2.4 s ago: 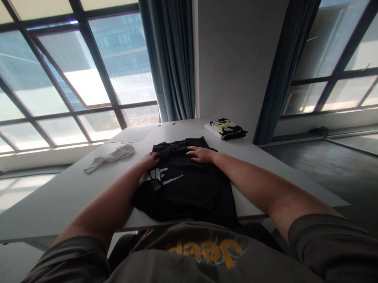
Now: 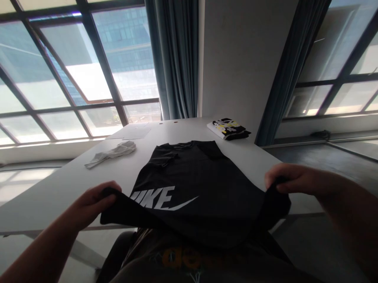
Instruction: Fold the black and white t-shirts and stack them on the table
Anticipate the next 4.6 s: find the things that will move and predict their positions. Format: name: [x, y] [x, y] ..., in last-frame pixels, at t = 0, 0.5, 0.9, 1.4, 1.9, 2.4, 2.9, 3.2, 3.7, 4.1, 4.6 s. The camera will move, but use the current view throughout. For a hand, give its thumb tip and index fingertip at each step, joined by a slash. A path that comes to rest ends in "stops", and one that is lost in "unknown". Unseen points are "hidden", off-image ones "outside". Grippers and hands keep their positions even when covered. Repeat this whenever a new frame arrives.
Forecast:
black Nike t-shirt: [192, 187] [194, 189] [192, 188] [187, 158] [186, 159] [184, 171] [182, 165] [179, 173] [167, 177] [165, 175] [186, 174]
left hand: [117, 195]/[118, 197] [130, 205]/[133, 205] [134, 204]/[138, 201] [153, 171]/[154, 166] [134, 187]/[131, 188] [142, 183]/[140, 180] [144, 166]/[142, 164] [135, 188]/[136, 182] [114, 206]/[120, 201] [117, 181]/[121, 176] [179, 192]/[180, 180]
right hand: [271, 187]/[269, 191] [265, 197]/[262, 197] [246, 195]/[249, 197] [218, 159]/[221, 160] [245, 168]/[247, 171] [193, 189]/[192, 190] [126, 216]/[125, 209] [144, 160]/[147, 160] [140, 151]/[145, 149] [150, 134]/[152, 133] [174, 145]/[173, 143]

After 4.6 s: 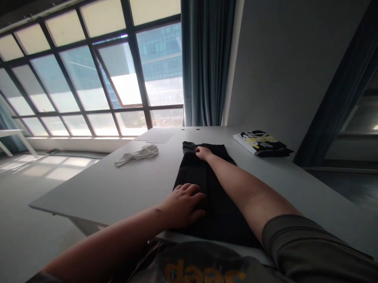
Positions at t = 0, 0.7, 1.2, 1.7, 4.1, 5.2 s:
black Nike t-shirt: [210, 193] [186, 183] [203, 195] [205, 194] [204, 198] [203, 192]
left hand: [204, 216]/[206, 201] [148, 174]/[149, 169] [151, 169]/[147, 163] [148, 167]/[146, 162] [151, 164]/[147, 165] [151, 219]/[163, 206]
right hand: [198, 156]/[196, 153] [218, 168]/[220, 167] [250, 172]/[251, 168] [256, 169]/[254, 167] [263, 174]/[259, 172] [262, 227]/[238, 208]

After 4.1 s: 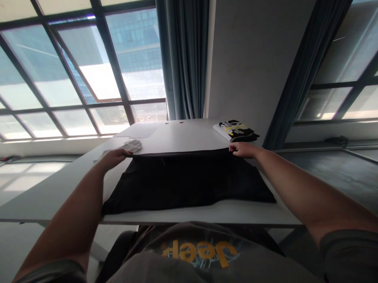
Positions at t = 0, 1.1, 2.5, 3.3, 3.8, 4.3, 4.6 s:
black Nike t-shirt: [186, 181] [184, 173] [185, 169] [177, 169] [164, 164] [180, 168] [181, 167]
left hand: [132, 155]/[129, 157] [136, 203]/[147, 191] [128, 176]/[134, 167] [132, 177]/[130, 173] [136, 185]/[132, 186] [149, 191]/[160, 188] [155, 182]/[168, 180]
right hand: [235, 154]/[232, 153] [231, 193]/[213, 182] [239, 158]/[239, 157] [220, 180]/[218, 178] [209, 145]/[206, 144] [205, 166]/[195, 165] [203, 193]/[188, 189]

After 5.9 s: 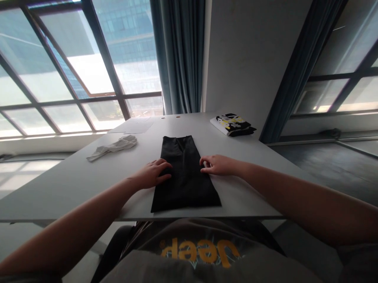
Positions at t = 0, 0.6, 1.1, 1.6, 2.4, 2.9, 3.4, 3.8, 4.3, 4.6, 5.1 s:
black Nike t-shirt: [184, 175] [183, 172] [184, 177] [184, 176] [185, 180] [181, 180] [182, 169] [182, 164] [187, 171] [190, 171] [192, 176]
left hand: [169, 176]/[171, 169] [172, 143]/[170, 137] [164, 153]/[163, 152] [174, 159]/[178, 152] [176, 196]/[187, 175] [164, 207]/[176, 187] [167, 206]/[177, 188] [160, 185]/[171, 177] [170, 157]/[170, 155] [174, 162]/[175, 158] [171, 164]/[171, 165]
right hand: [202, 172]/[201, 167] [187, 139]/[186, 136] [199, 154]/[188, 147] [189, 160]/[184, 151] [193, 178]/[191, 172] [194, 199]/[192, 196] [205, 184]/[186, 180] [206, 172]/[199, 173] [202, 158]/[200, 157] [207, 156]/[204, 157] [202, 163]/[204, 158]

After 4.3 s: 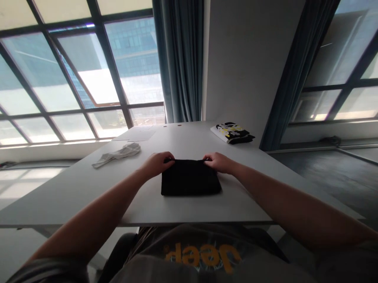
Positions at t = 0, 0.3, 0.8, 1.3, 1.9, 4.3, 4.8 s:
black Nike t-shirt: [190, 177] [192, 176] [194, 181] [185, 196] [180, 190] [234, 126] [234, 126]
white t-shirt: [119, 153] [119, 153] [119, 153] [119, 153] [119, 153] [179, 153] [185, 149]
left hand: [173, 163]/[173, 162] [177, 169]/[178, 165] [174, 171]/[173, 172] [184, 180]/[181, 178] [175, 171]/[180, 160] [177, 160]/[178, 157] [166, 152]/[166, 152]
right hand: [204, 164]/[201, 164] [209, 163]/[205, 164] [204, 169]/[206, 165] [192, 167]/[193, 160] [192, 178]/[183, 160] [201, 155]/[195, 147] [204, 145]/[204, 146]

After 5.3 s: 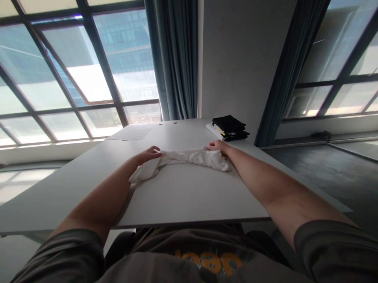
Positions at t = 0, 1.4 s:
left hand: [162, 154]/[160, 153] [144, 153]/[140, 154]

